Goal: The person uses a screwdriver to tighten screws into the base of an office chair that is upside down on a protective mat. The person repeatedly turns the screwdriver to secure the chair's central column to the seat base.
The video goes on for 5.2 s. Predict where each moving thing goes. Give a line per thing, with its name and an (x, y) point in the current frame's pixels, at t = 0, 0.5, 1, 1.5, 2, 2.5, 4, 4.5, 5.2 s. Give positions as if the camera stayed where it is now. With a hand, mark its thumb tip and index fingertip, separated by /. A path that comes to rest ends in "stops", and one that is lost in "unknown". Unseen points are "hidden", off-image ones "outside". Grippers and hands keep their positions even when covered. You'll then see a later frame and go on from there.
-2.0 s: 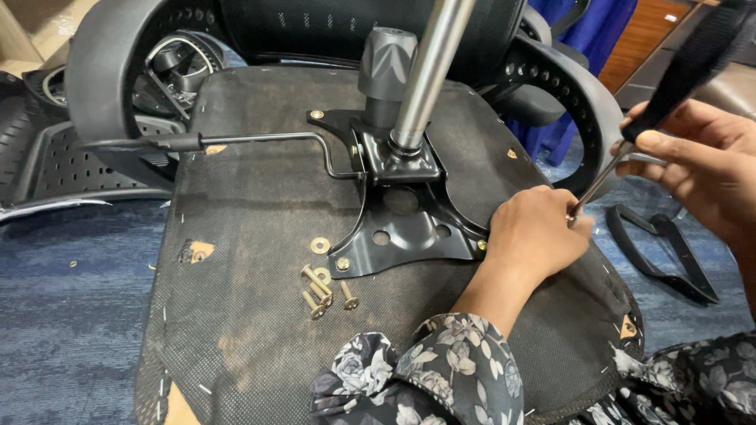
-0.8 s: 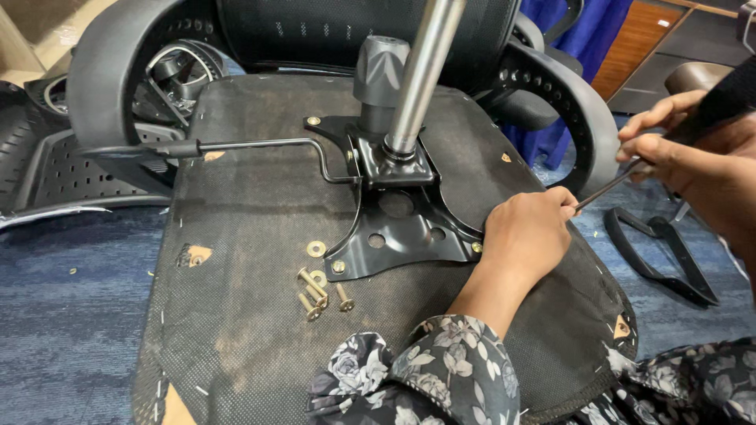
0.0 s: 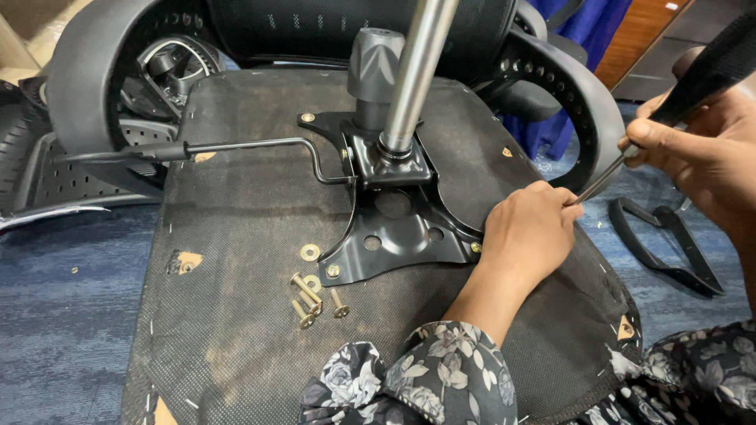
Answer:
black-handled screwdriver: (673, 111) (656, 109) (654, 118) (653, 122) (654, 122) (658, 121) (655, 127) (621, 113) (648, 127)
right hand: (639, 126)/(653, 105) (625, 130)/(627, 116) (623, 138)/(626, 123) (627, 141)/(631, 128) (630, 139)/(633, 128) (631, 138)/(636, 126) (638, 144)/(621, 132) (628, 131)/(608, 105) (614, 155)/(623, 129)

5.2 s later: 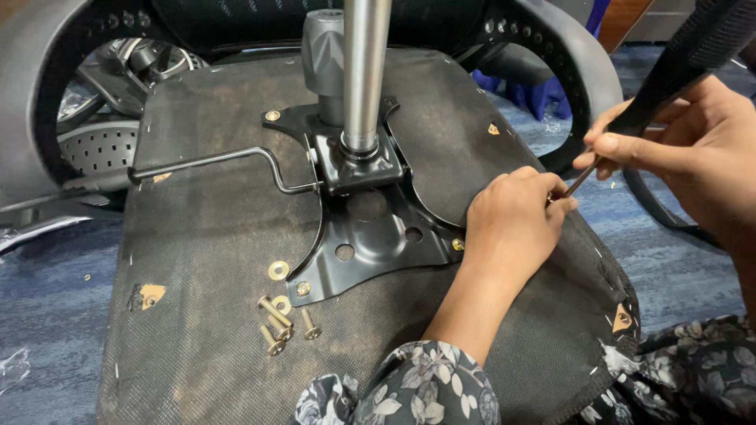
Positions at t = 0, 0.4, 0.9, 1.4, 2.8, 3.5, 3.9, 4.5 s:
black-handled screwdriver: (650, 100) (650, 95) (656, 93) (653, 90) (637, 95) (648, 90) (638, 89) (651, 100)
right hand: (610, 136)/(620, 104) (627, 120)/(639, 75) (629, 112)/(643, 63) (638, 115)/(632, 83) (624, 120)/(604, 101) (648, 105)/(645, 56) (633, 111)/(627, 68) (626, 127)/(626, 100)

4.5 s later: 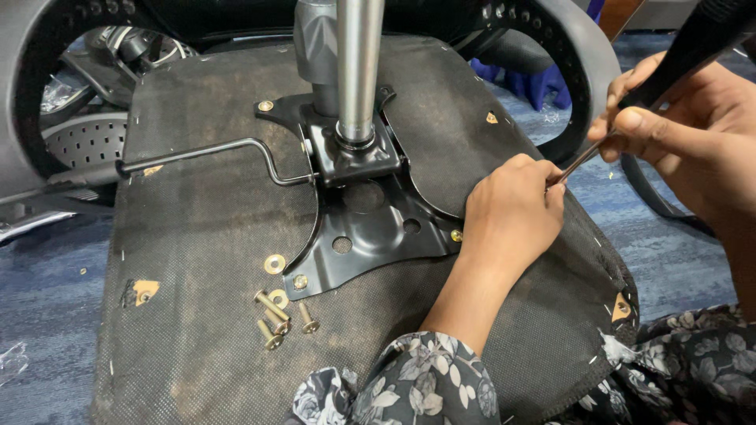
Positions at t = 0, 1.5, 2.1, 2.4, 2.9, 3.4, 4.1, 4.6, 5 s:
black-handled screwdriver: (652, 89) (676, 66) (650, 59) (648, 58) (668, 62) (666, 59) (663, 63) (644, 54) (660, 56)
left hand: (563, 186)/(557, 179) (565, 192)/(575, 165) (564, 173)/(575, 150) (572, 176)/(582, 149) (583, 178)/(577, 158) (582, 176)/(581, 160) (570, 175)/(577, 162) (569, 176)/(570, 169) (563, 175)/(580, 171)
right hand: (626, 117)/(627, 89) (643, 102)/(651, 55) (650, 97)/(620, 71) (619, 113)/(624, 84) (631, 104)/(633, 69) (640, 104)/(637, 68) (644, 102)/(632, 72) (650, 109)/(609, 66) (631, 110)/(625, 70)

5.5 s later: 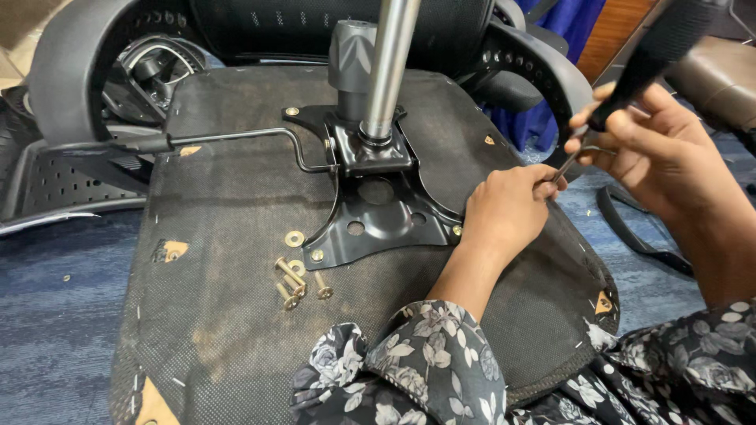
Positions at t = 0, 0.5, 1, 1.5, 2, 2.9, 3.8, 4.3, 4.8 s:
black-handled screwdriver: (630, 85) (601, 85) (611, 79) (632, 78) (642, 78) (644, 80) (648, 86) (639, 83) (645, 79)
left hand: (552, 182)/(561, 183) (552, 177)/(563, 157) (576, 156)/(562, 157) (574, 159)/(584, 166) (593, 151)/(578, 146) (586, 163)/(575, 146) (578, 175)/(583, 169) (581, 164)/(576, 149) (589, 155)/(597, 167)
right hand: (613, 121)/(603, 93) (583, 130)/(580, 111) (579, 124)/(572, 105) (628, 116)/(599, 92) (598, 125)/(601, 107) (609, 132)/(606, 112) (613, 138)/(604, 116) (588, 132)/(598, 98) (637, 120)/(620, 86)

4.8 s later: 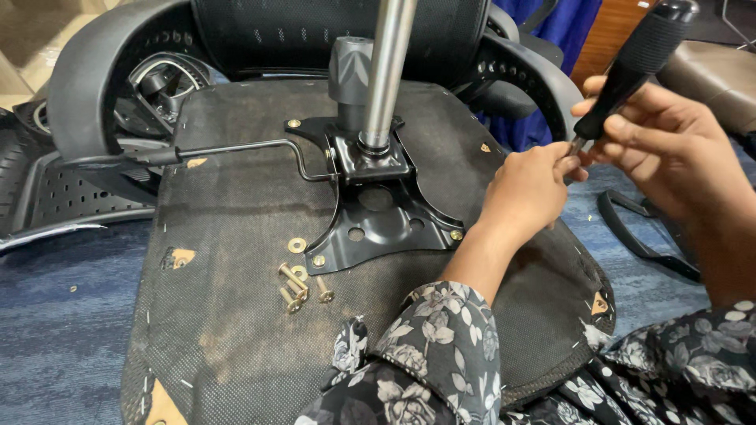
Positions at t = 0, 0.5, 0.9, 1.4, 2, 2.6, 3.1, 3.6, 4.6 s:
black-handled screwdriver: (621, 85) (638, 92) (647, 102) (617, 101) (627, 89) (607, 91) (595, 86) (608, 88) (617, 93)
left hand: (574, 158)/(583, 169) (573, 169)/(580, 175) (580, 175)/(563, 174) (554, 184)/(561, 170) (573, 162)/(567, 156) (561, 170)/(556, 166) (544, 177)/(556, 173) (555, 169)/(559, 174) (560, 165)/(568, 177)
right hand: (616, 124)/(599, 92) (592, 137)/(601, 123) (593, 142)/(605, 132) (606, 137)/(580, 116) (595, 131)/(588, 106) (588, 136)/(571, 115) (580, 131)/(568, 114) (583, 138)/(571, 108) (592, 141)/(568, 120)

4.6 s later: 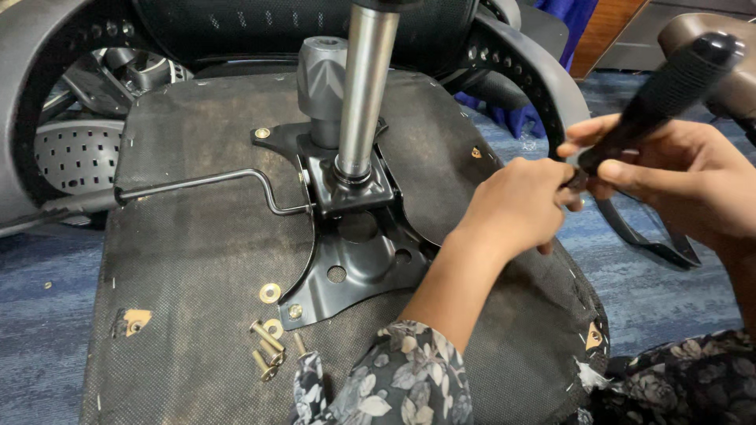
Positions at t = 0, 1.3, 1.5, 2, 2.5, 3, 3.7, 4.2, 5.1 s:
black-handled screwdriver: (639, 114) (638, 111) (634, 103) (626, 102) (643, 103) (627, 98) (627, 98) (634, 106) (641, 108)
left hand: (566, 195)/(574, 207) (578, 196)/(562, 182) (571, 188)/(560, 182) (566, 191)/(569, 181) (575, 190)/(567, 181) (576, 189)/(560, 184) (575, 188)/(559, 182) (575, 190)/(560, 184) (564, 197)/(568, 186)
right hand: (605, 170)/(579, 140) (594, 152)/(601, 134) (589, 154)/(592, 131) (597, 150)/(589, 126) (593, 159)/(591, 133) (608, 150)/(591, 94) (606, 149)/(598, 99) (610, 155)/(604, 114) (615, 166)/(590, 138)

